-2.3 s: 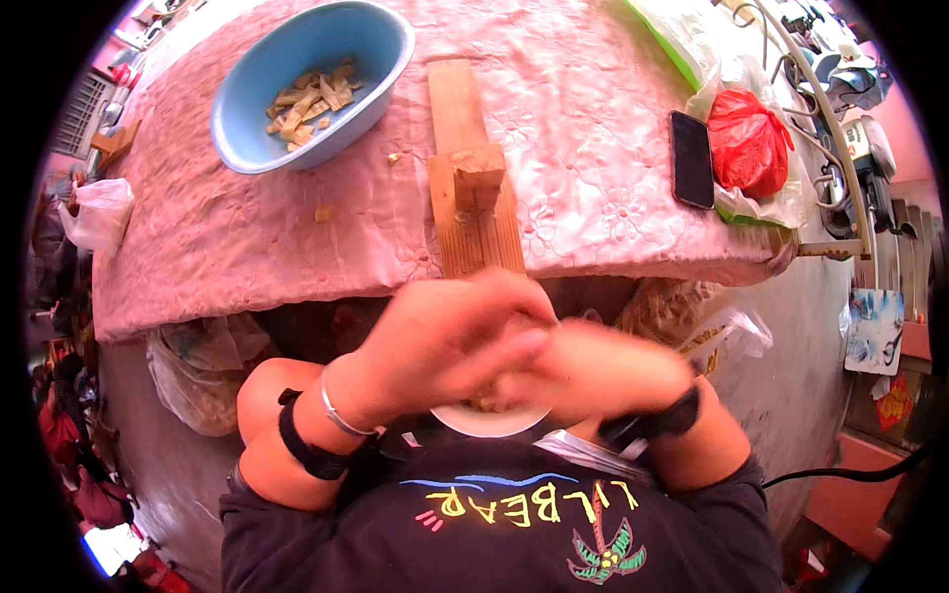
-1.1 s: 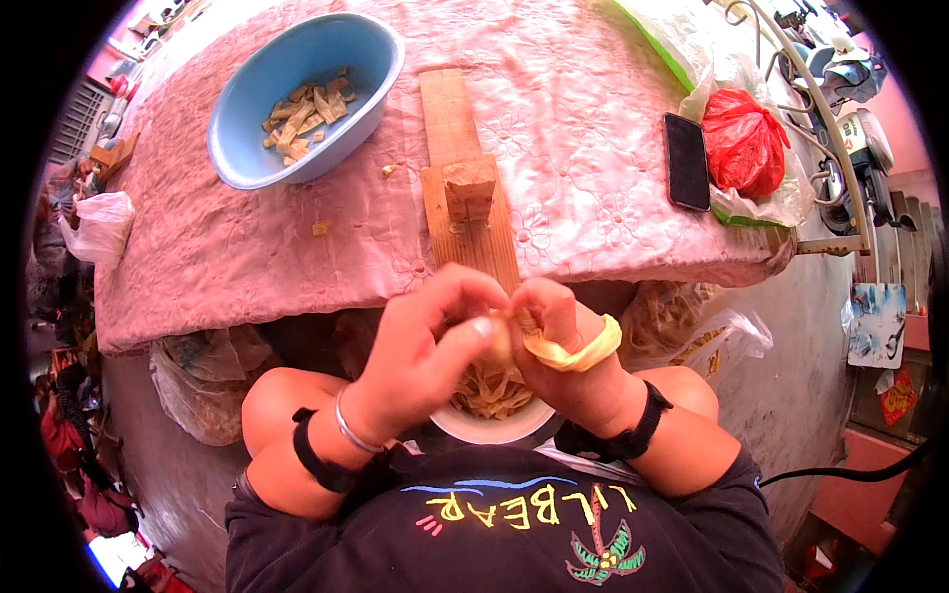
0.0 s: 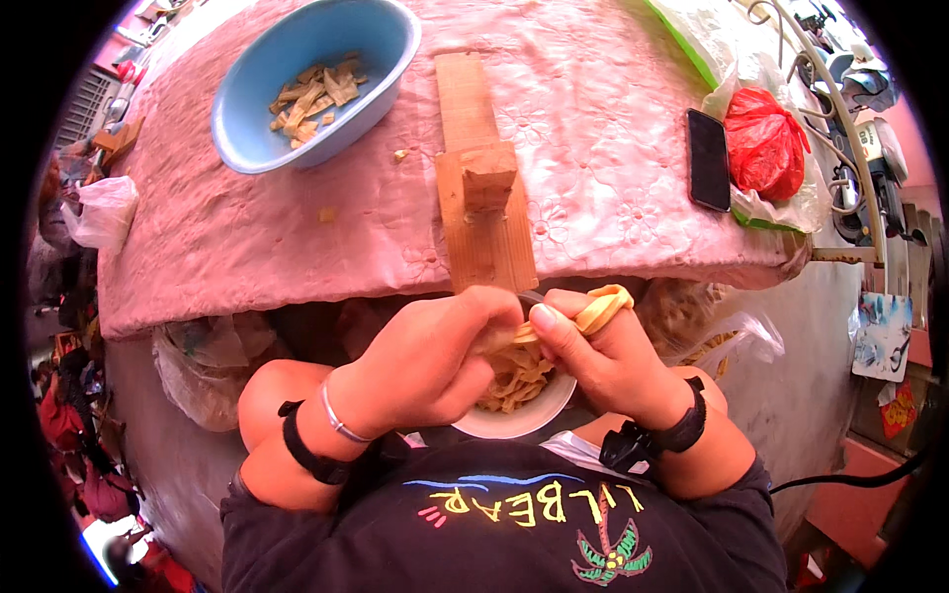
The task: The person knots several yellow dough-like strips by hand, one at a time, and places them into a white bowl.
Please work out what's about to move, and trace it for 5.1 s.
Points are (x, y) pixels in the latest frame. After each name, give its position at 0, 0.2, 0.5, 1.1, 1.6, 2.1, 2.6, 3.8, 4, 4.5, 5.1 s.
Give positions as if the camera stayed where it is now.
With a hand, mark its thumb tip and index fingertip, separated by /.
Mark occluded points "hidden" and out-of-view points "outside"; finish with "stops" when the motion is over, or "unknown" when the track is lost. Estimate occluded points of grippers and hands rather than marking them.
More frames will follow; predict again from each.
long yellow dough-like strip: (581, 317) (585, 308) (515, 296) (498, 279) (470, 246) (560, 315) (569, 321) (602, 320) (603, 312) (591, 310) (514, 300)
left hand: (499, 348)/(513, 314) (514, 345)/(518, 318) (462, 301)/(454, 293) (477, 286)/(468, 280) (449, 258)/(456, 241) (504, 311)/(520, 263) (535, 337)/(534, 319) (515, 305)/(513, 300) (519, 329)/(497, 340) (517, 354)/(544, 319) (468, 305)/(463, 273)
right hand: (537, 315)/(547, 345) (539, 302)/(544, 344) (568, 277)/(567, 328) (519, 268)/(527, 263) (528, 305)/(530, 263) (638, 222)/(598, 244) (526, 350)/(501, 358) (533, 324)/(534, 282) (526, 317)/(520, 303) (526, 334)/(543, 342) (546, 293)/(540, 336)

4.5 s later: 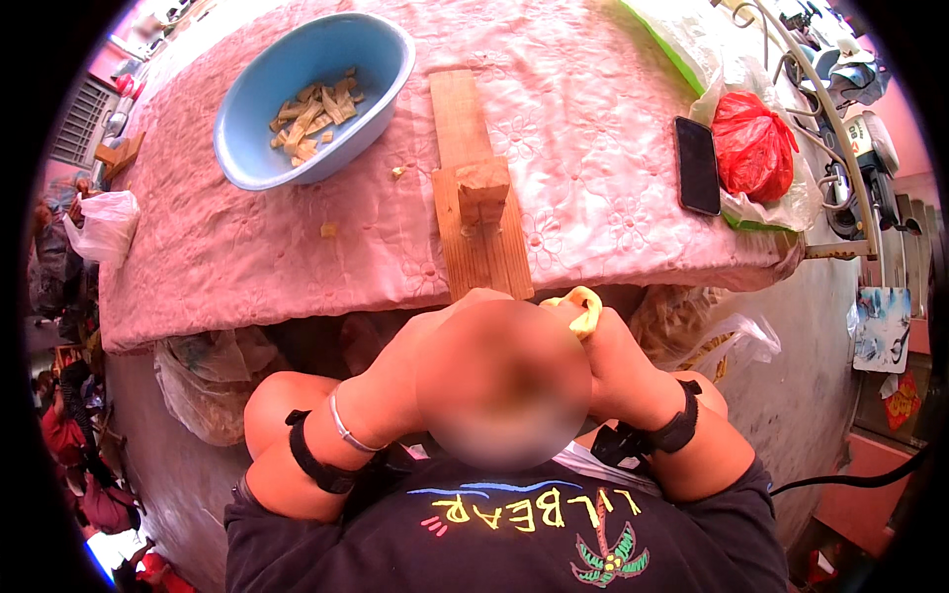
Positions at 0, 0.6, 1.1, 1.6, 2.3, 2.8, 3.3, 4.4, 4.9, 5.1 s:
long yellow dough-like strip: (584, 314) (510, 307) (503, 295) (465, 254) (554, 208) (539, 223) (529, 262) (584, 284) (493, 501) (424, 505)
left hand: (514, 359)/(538, 324) (466, 313)/(460, 282) (480, 308)/(477, 279) (457, 276)/(449, 268) (613, 412)/(626, 382) (607, 419)/(615, 389) (638, 410)/(650, 396) (605, 440)/(607, 431) (438, 247)/(442, 224) (381, 207)/(380, 177)
right hand: (523, 340)/(540, 348) (540, 300)/(536, 342) (517, 291)/(528, 269) (528, 301)/(537, 258) (565, 221)/(572, 218) (566, 227)/(570, 218) (563, 258)/(563, 258) (650, 237)/(642, 233) (421, 486)/(423, 459) (380, 488)/(378, 449)

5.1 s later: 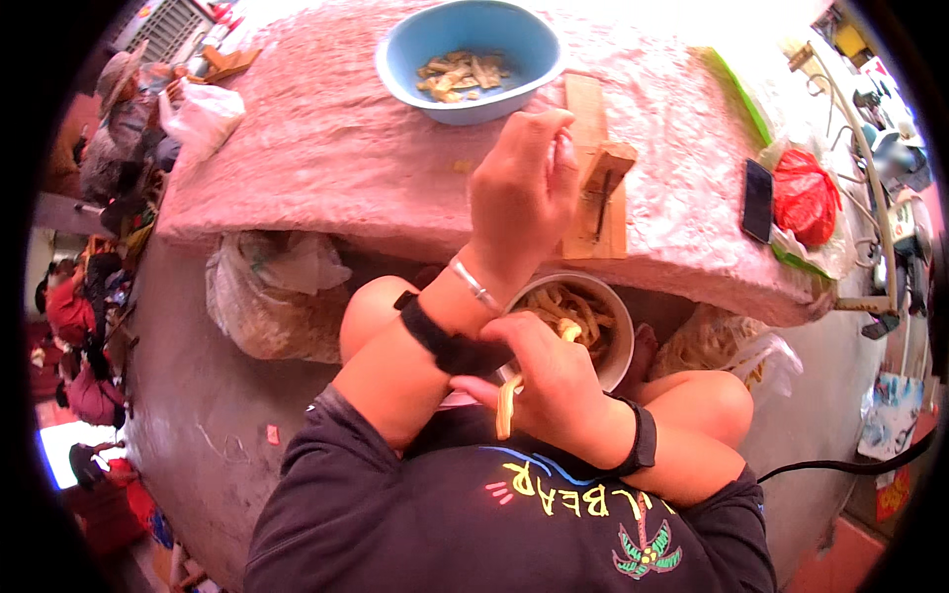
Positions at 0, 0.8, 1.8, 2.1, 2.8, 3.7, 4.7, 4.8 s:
long yellow dough-like strip: (509, 400) (554, 349) (552, 366) (551, 358) (656, 254) (690, 301) (661, 264) (660, 268)
left hand: (559, 140)/(568, 118) (610, 175)/(625, 164) (506, 148)/(512, 151) (527, 140)/(547, 138) (623, 276)/(632, 271) (669, 320)/(673, 296) (635, 262)/(636, 231) (631, 267)/(633, 233)
right hand: (467, 380)/(488, 332) (470, 366)/(489, 321) (494, 372)/(500, 360) (491, 379)/(486, 364) (620, 284)/(609, 280) (624, 347)/(610, 331) (642, 270)/(646, 255) (642, 272)/(646, 257)

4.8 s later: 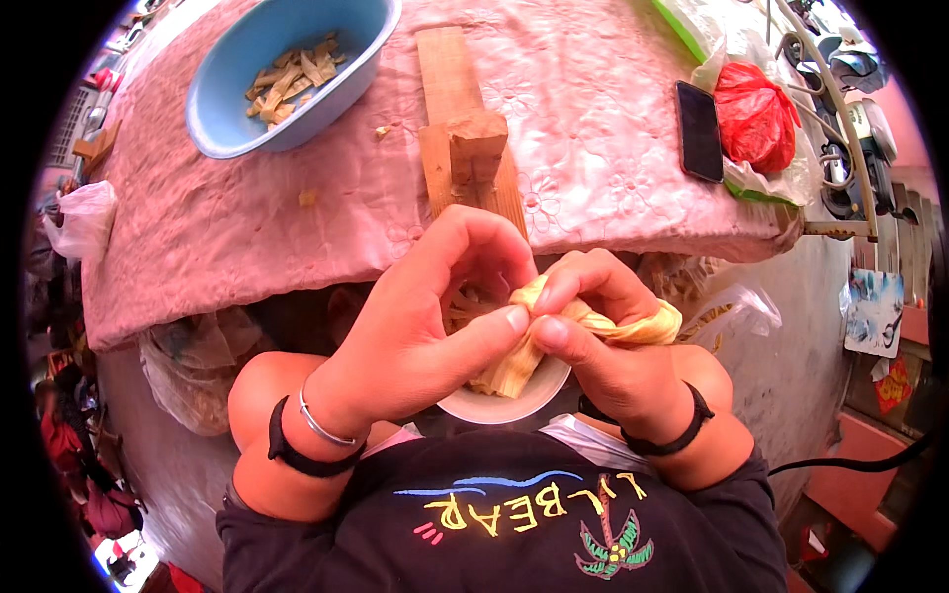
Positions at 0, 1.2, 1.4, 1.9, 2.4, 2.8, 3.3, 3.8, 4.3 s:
long yellow dough-like strip: (571, 311) (528, 306) (528, 308) (625, 303) (474, 317) (492, 263) (458, 216) (561, 282) (561, 297)
left hand: (523, 323)/(520, 257) (489, 286)/(498, 306) (487, 293)/(488, 250) (508, 336)/(516, 304) (429, 283)/(416, 237) (463, 271)/(456, 260) (424, 228)/(432, 211) (505, 290)/(491, 218) (521, 312)/(512, 292)
right hand: (541, 328)/(545, 300) (523, 327)/(532, 284) (546, 330)/(570, 324) (538, 310)/(558, 346) (516, 394)/(534, 403) (506, 252)/(511, 233) (528, 282)/(531, 240) (656, 204)/(607, 213) (509, 330)/(484, 338)

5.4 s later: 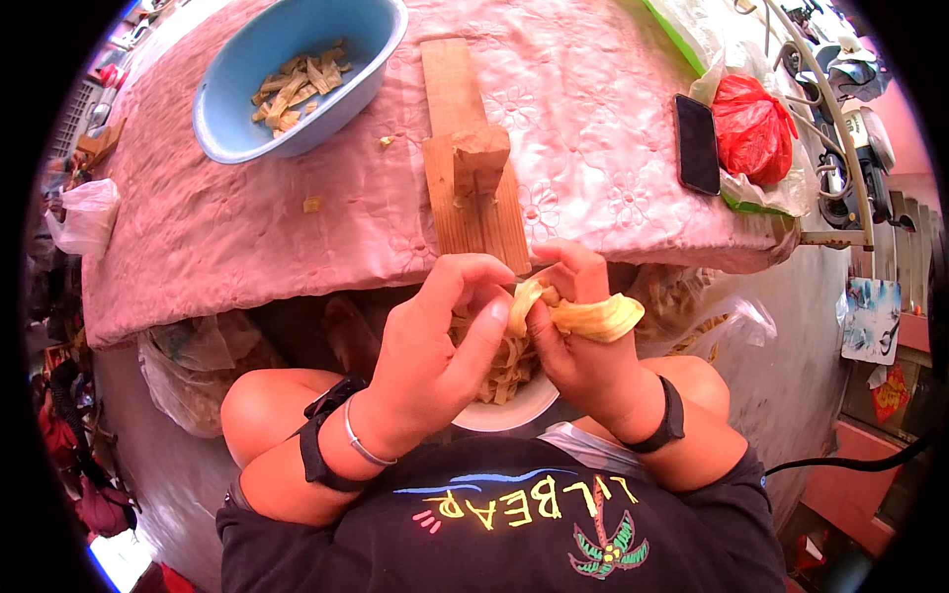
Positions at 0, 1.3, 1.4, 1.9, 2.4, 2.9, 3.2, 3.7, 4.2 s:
long yellow dough-like strip: (578, 314) (595, 300) (529, 300) (547, 262) (518, 300) (491, 237) (478, 234) (507, 239) (590, 329)
left hand: (504, 318)/(503, 286) (507, 326)/(500, 314) (474, 304)/(466, 296) (433, 269)/(442, 299) (504, 350)/(505, 349) (462, 239)/(451, 236) (450, 245)/(444, 241) (487, 256)/(485, 211) (540, 387)/(559, 322)
right hand: (523, 305)/(530, 265) (534, 315)/(549, 340) (564, 283)/(572, 329) (569, 261)/(533, 283) (519, 372)/(515, 309) (511, 228)/(522, 215) (533, 237)/(538, 221) (514, 289)/(504, 242) (614, 289)/(593, 292)

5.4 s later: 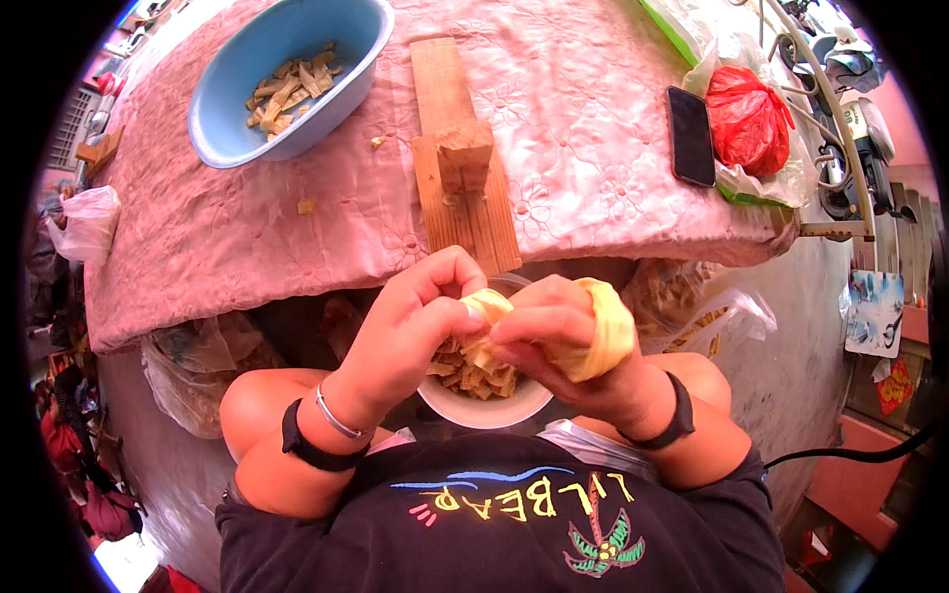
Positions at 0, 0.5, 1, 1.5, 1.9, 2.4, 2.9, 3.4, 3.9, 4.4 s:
long yellow dough-like strip: (596, 338) (573, 328) (578, 298) (571, 294) (544, 300) (587, 273) (497, 292) (485, 283) (449, 224) (589, 229)
left hand: (480, 314)/(473, 304) (516, 321)/(503, 318) (502, 334)/(503, 287) (522, 335)/(517, 297) (488, 349)/(478, 352) (512, 326)/(519, 294) (471, 320)/(457, 278) (487, 298)/(473, 280) (431, 221)/(429, 215) (508, 311)/(487, 214)
right hand: (502, 345)/(502, 331) (524, 320)/(514, 273) (537, 298)/(550, 310) (541, 290)/(552, 328) (571, 271)/(582, 316) (538, 282)/(549, 315) (526, 296)/(535, 331) (499, 276)/(500, 263) (504, 224)/(517, 206) (596, 237)/(555, 213)

